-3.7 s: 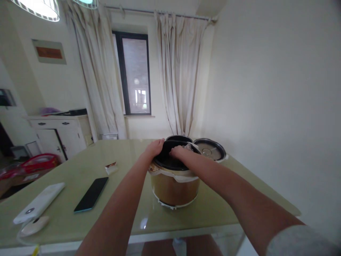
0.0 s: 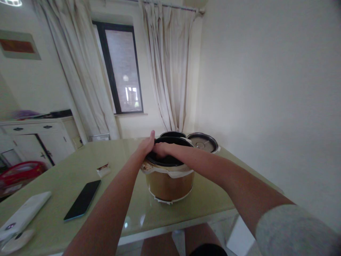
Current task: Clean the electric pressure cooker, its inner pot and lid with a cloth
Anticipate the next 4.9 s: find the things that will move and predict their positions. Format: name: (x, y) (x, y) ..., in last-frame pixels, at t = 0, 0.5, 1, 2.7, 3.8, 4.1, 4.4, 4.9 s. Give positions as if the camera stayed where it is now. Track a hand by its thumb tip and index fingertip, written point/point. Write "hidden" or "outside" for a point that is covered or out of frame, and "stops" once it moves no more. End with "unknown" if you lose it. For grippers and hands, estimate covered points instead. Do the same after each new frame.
grey patterned cloth: (168, 157) (169, 155) (171, 159) (177, 159) (170, 160) (168, 150) (181, 143) (164, 157)
left hand: (153, 130)/(156, 142) (153, 131)/(156, 142) (153, 132)/(156, 143) (153, 132)/(156, 142) (170, 165)/(170, 161) (168, 150)/(173, 146) (182, 149)/(181, 142) (164, 157)/(166, 157)

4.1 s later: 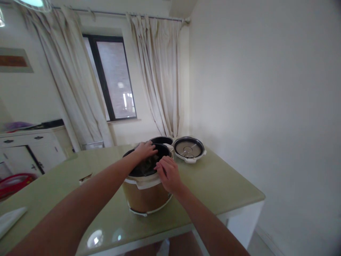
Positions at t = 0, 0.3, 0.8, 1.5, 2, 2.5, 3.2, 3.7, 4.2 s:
grey patterned cloth: (151, 158) (163, 150) (146, 165) (148, 169) (160, 156) (145, 169) (163, 157) (148, 164) hidden
left hand: (150, 157)/(155, 153) (163, 155)/(164, 149) (145, 165)/(148, 165) (141, 176)/(145, 177) (160, 155)/(165, 154) (136, 175)/(142, 174) (159, 163)/(162, 164) (138, 165)/(146, 160) unknown

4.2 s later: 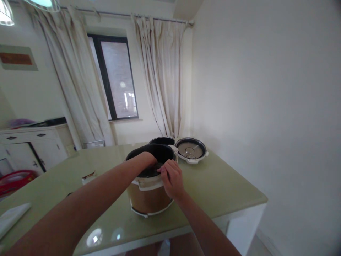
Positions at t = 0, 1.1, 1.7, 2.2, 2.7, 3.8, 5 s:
grey patterned cloth: hidden (147, 167) (167, 156) (138, 164) (168, 143) (142, 156) (192, 175)
right hand: (163, 167)/(159, 174) (163, 169)/(158, 174) (163, 169)/(159, 175) (163, 170)/(158, 175) (161, 169)/(158, 175) (163, 174)/(157, 174) (207, 181)/(212, 171)

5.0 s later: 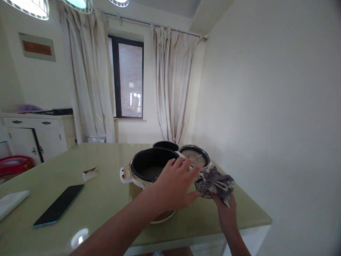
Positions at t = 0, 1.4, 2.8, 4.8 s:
grey patterned cloth: (215, 185) (202, 195) stops
black-lined inner pot: (166, 146) hidden (154, 140) (151, 160)
left hand: (198, 193)/(200, 169) (142, 202)/(138, 191) (161, 154)/(162, 145) (163, 180)/(158, 168)

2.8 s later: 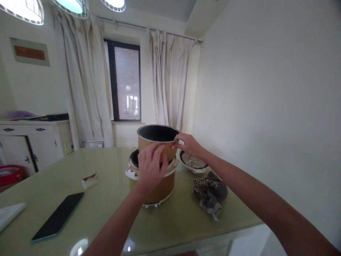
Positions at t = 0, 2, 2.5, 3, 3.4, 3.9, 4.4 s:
black-lined inner pot: (158, 144) (157, 164) stops
white and steel cooker lid: (193, 161) (195, 160) (192, 155) (186, 144) (174, 126) (166, 131) (162, 137)
left hand: (165, 157)/(164, 148) (167, 184)/(161, 172) (167, 183)/(165, 168) (164, 137)/(164, 140) (152, 129)/(150, 121) (146, 133)/(142, 128) (143, 141)/(139, 138)
right hand: (170, 146)/(173, 144) (197, 164)/(200, 165) unknown

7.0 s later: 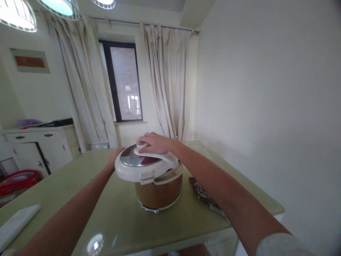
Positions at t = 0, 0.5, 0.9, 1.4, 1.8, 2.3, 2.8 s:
gold electric pressure cooker body: (158, 185) (158, 185) (158, 185) (158, 185) (158, 185) (160, 184) (172, 183)
grey patterned cloth: (207, 196) (207, 196) (207, 196) (207, 196) (207, 196) (207, 196) (211, 185)
white and steel cooker lid: (145, 161) (153, 152) (156, 157) (156, 158) (157, 158) (158, 157) (171, 157)
right hand: (138, 152)/(136, 145) (141, 142)/(148, 135) (144, 147)/(153, 141) (146, 149)/(153, 142) (148, 149)/(152, 144) (185, 146)/(183, 144) (208, 188)/(211, 178)

